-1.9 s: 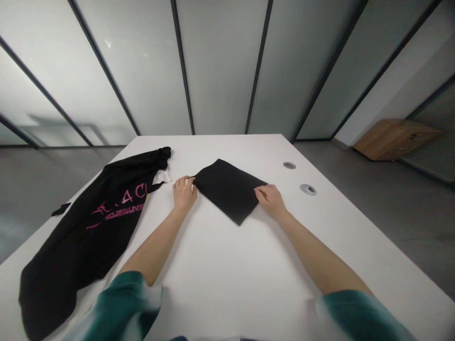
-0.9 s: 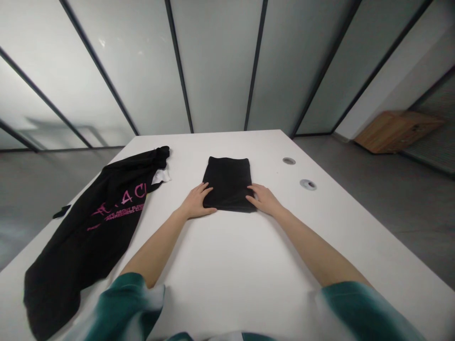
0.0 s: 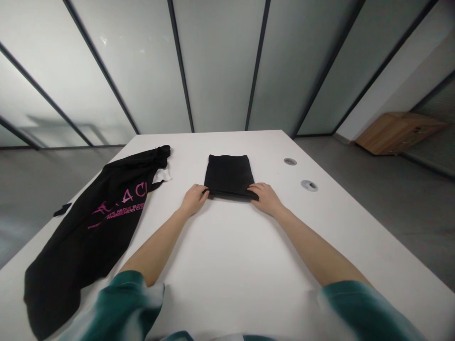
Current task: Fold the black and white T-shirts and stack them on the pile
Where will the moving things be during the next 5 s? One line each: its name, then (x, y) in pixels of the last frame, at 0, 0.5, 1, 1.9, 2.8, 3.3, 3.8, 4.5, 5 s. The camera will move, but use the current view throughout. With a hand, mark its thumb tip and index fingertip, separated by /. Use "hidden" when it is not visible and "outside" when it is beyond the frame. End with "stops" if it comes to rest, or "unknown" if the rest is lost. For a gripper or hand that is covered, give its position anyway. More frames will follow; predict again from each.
plain black folded T-shirt: (230, 178) (233, 179) (234, 186) (277, 175) (309, 173) stops
black T-shirt with pink lettering: (100, 221) (100, 221) (100, 221) (100, 221) (100, 221) (100, 221) (100, 221) (100, 221) (84, 224)
left hand: (208, 193)/(211, 191) (208, 199)/(210, 200) (213, 171)/(211, 174) (210, 190)/(210, 185) (205, 192)/(202, 188) (204, 193)/(200, 186) (204, 193)/(201, 186) (203, 192)/(200, 185) (158, 169)/(154, 160)
right hand: (252, 199)/(245, 191) (261, 195)/(254, 193) (252, 174)/(251, 176) (271, 187)/(279, 181) (244, 192)/(243, 185) (244, 196)/(241, 189) stops

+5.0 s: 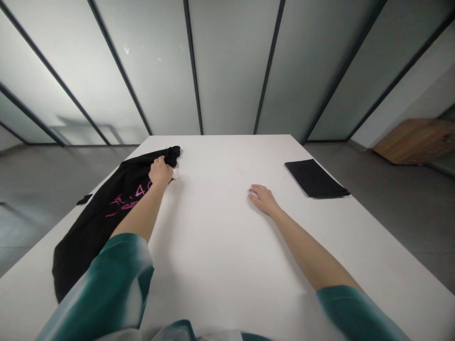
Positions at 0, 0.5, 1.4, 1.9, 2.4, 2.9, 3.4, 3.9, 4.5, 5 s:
black T-shirt with pink lettering: (104, 212) (121, 204) (147, 192) (208, 185) (215, 190) (227, 206) (230, 207) (225, 213) (229, 190) (221, 184)
right hand: (250, 195)/(247, 192) (250, 195)/(247, 192) (250, 195)/(247, 191) (243, 199)/(251, 177) (268, 176)/(265, 175) (280, 175)/(281, 178) (285, 181)/(281, 185) (277, 185)/(273, 188) (267, 154)/(271, 140) (258, 193)/(263, 188)

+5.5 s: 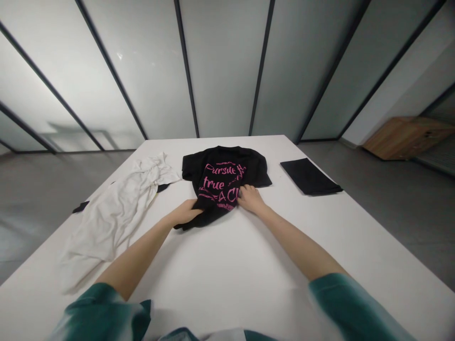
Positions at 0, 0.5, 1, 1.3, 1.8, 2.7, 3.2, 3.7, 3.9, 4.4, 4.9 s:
black T-shirt with pink lettering: (220, 184) (225, 180) (227, 188) (229, 190) (226, 195) (228, 205) (228, 205) (230, 206) (230, 208) (228, 213) (230, 214)
left hand: (207, 211)/(208, 208) (210, 191)/(215, 192) (194, 193)/(191, 194) (196, 210)/(190, 211) (172, 204)/(165, 203) (181, 238)/(184, 228) (206, 199)/(203, 190) (201, 195)/(206, 191) (199, 199)/(202, 198) (212, 194)/(208, 183) (216, 193)/(212, 185)
right hand: (235, 197)/(237, 193) (247, 175)/(240, 180) (276, 185)/(277, 176) (265, 212)/(267, 212) (289, 199)/(285, 195) (298, 213)/(297, 212) (280, 188)/(281, 191) (261, 194)/(257, 191) (264, 200)/(261, 200) (279, 193)/(282, 197) unknown

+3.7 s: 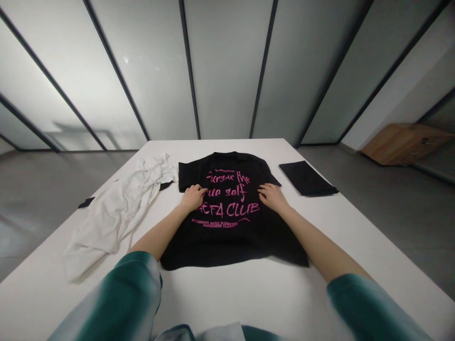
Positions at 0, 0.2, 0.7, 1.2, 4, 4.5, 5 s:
black T-shirt with pink lettering: (229, 206) (229, 207) (227, 212) stops
left hand: (201, 194)/(206, 190) (200, 198)/(202, 197) (212, 193)/(209, 182) (216, 192)/(212, 185) stops
right hand: (260, 194)/(256, 192) (263, 200)/(259, 201) (277, 194)/(280, 198) unknown

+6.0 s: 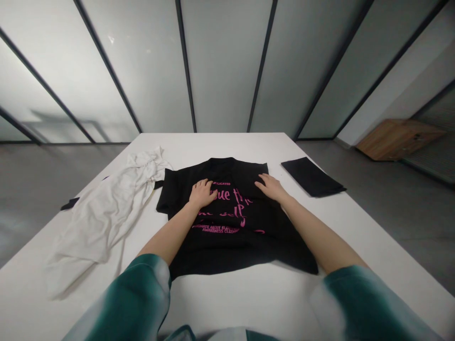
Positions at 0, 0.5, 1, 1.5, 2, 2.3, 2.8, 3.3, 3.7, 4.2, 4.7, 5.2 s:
left hand: (216, 190)/(212, 182) (188, 173)/(188, 167) (172, 183)/(171, 183) (197, 170)/(195, 165) (204, 169)/(205, 163) (200, 161)/(198, 159) (224, 167)/(223, 163) (196, 161)/(194, 159) (192, 164)/(191, 163) (187, 186)/(177, 184) (149, 178)/(151, 181) (164, 186)/(159, 187)
right hand: (256, 183)/(258, 177) (270, 180)/(267, 181) (269, 180)/(266, 182) (269, 180)/(265, 182) (269, 181)/(265, 182) (268, 182)/(264, 183) (265, 181)/(264, 178) (262, 167)/(261, 168) (266, 166)/(267, 165) (276, 179)/(273, 177) (275, 184)/(272, 184) (274, 185)/(270, 185)

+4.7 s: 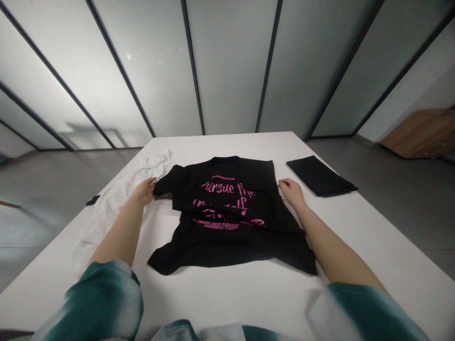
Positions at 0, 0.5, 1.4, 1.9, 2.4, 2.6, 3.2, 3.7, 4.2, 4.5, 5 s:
left hand: (158, 178)/(159, 180) (172, 186)/(168, 187) (203, 185)/(196, 178) (177, 162)/(174, 163) (172, 151)/(170, 152) (178, 151)/(175, 147) (205, 174)/(200, 173) (181, 194)/(185, 190) (204, 184)/(203, 185) (221, 183)/(226, 179) (222, 174)/(227, 171)

